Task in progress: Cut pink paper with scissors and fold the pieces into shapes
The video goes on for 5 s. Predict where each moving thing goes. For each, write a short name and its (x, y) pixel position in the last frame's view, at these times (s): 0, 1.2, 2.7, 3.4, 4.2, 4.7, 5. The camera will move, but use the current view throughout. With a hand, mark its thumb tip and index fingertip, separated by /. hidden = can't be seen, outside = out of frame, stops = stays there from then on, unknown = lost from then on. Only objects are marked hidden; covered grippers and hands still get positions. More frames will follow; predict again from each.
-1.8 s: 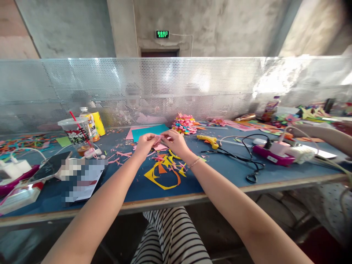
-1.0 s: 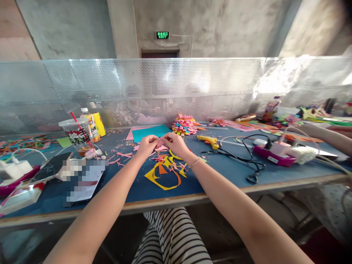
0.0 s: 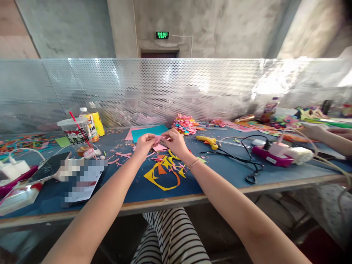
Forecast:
left hand: (159, 137)/(156, 137) (159, 138)/(156, 139) (160, 137)/(159, 138) (161, 145)/(161, 146) (160, 140)/(158, 138) stops
right hand: (163, 138)/(161, 136) (163, 139)/(161, 139) (161, 138)/(162, 140) (162, 141)/(162, 146) (163, 140)/(161, 140) (164, 138)/(164, 138) (165, 135)/(164, 135)

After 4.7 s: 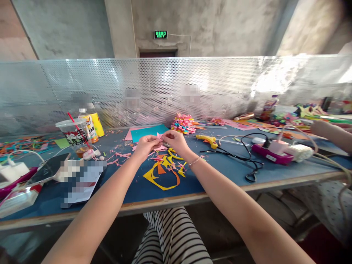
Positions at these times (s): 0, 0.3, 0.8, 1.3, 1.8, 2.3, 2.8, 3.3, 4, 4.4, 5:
right hand: (163, 137)/(163, 138) (164, 135)/(164, 135) (163, 136)/(162, 139) (159, 141)/(162, 142) (159, 141)/(162, 145) (162, 138)/(162, 142) (163, 139)/(161, 132) (162, 138)/(161, 138) (162, 138)/(163, 140) stops

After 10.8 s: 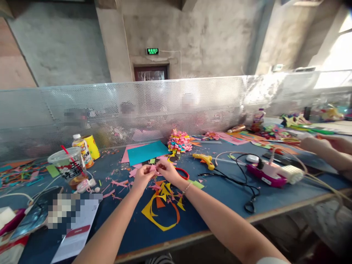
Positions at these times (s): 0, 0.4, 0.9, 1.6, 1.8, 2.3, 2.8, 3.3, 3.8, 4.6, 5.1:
right hand: (158, 169)/(156, 169) (157, 172)/(155, 172) (156, 170)/(155, 170) (155, 171)/(154, 171) (155, 170)/(154, 170) (156, 170)/(154, 170) (157, 171)/(152, 169) (157, 172)/(150, 170) (157, 175)/(150, 172) (155, 170)/(158, 176) (156, 170)/(159, 176)

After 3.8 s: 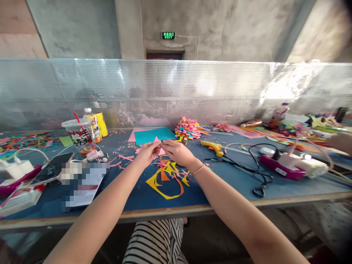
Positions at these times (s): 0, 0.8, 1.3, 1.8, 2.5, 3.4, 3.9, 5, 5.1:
small folded pink paper piece: (157, 142) (161, 144) (162, 143) (162, 148) (161, 142) stops
right hand: (165, 149)/(158, 147) (163, 145)/(166, 152) (164, 145)/(167, 151) (166, 149)/(167, 152) (166, 145)/(165, 144) stops

